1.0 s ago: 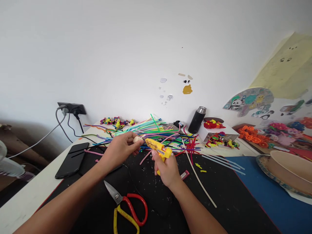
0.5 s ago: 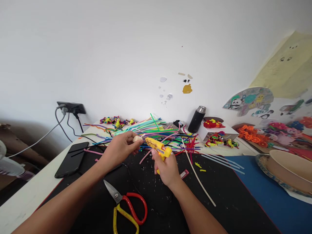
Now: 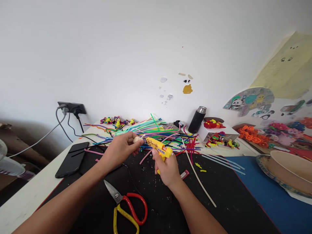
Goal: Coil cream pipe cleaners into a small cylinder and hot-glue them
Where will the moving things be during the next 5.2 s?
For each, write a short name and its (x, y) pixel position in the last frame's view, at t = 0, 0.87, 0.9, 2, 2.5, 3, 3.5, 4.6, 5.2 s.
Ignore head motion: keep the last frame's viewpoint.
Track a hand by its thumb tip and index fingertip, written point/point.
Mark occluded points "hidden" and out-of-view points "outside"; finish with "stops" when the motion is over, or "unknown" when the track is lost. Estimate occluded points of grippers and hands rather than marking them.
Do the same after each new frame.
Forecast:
yellow hot glue gun: (160, 149) (162, 148) (162, 148) (160, 150) (159, 151) (161, 149) (163, 148) (139, 169) (135, 176)
right hand: (152, 149)/(153, 162) (154, 148)/(153, 160) (154, 148)/(153, 160) (152, 150)/(152, 161) (151, 150)/(151, 161) (152, 150)/(153, 160) (154, 148)/(155, 161) (133, 177)/(141, 167) (146, 154)/(148, 147)

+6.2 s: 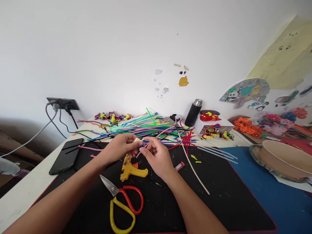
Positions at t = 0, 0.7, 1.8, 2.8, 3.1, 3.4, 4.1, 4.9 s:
cream pipe cleaner coil with blue end: (139, 142) (139, 141) (137, 137) (135, 137) (135, 136) (137, 135) (137, 134) (142, 141)
left hand: (147, 144)/(138, 147) (145, 140)/(138, 146) (142, 134)/(137, 142) (141, 136)/(138, 143) (140, 136)/(137, 143) (140, 132)/(138, 142) (141, 132)/(140, 142) (146, 138)/(146, 147)
right hand: (141, 148)/(142, 140) (140, 150)/(140, 141) (138, 156)/(139, 138) (137, 161)/(136, 141) (137, 161)/(135, 141) (137, 159)/(137, 138) (147, 144)/(146, 136) (147, 145)/(145, 144)

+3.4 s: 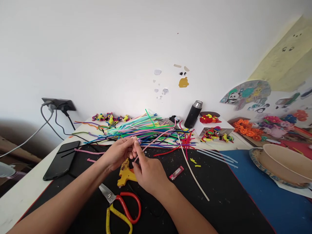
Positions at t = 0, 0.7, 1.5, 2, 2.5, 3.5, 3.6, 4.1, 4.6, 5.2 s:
cream pipe cleaner coil with blue end: (136, 140) (135, 139) (141, 146) (140, 145) (134, 137) stops
left hand: (139, 137)/(137, 146) (140, 137)/(138, 147) (144, 143)/(144, 152) (143, 143)/(144, 154) (137, 136)/(138, 145) (144, 142)/(140, 146) stops
right hand: (135, 164)/(135, 142) (145, 149)/(145, 140) (145, 150)/(144, 149) (144, 148)/(144, 148) (138, 138)/(139, 142) (140, 138)/(141, 143) (141, 137)/(141, 142) (146, 135)/(143, 139) (141, 136)/(141, 141) (141, 139)/(140, 142)

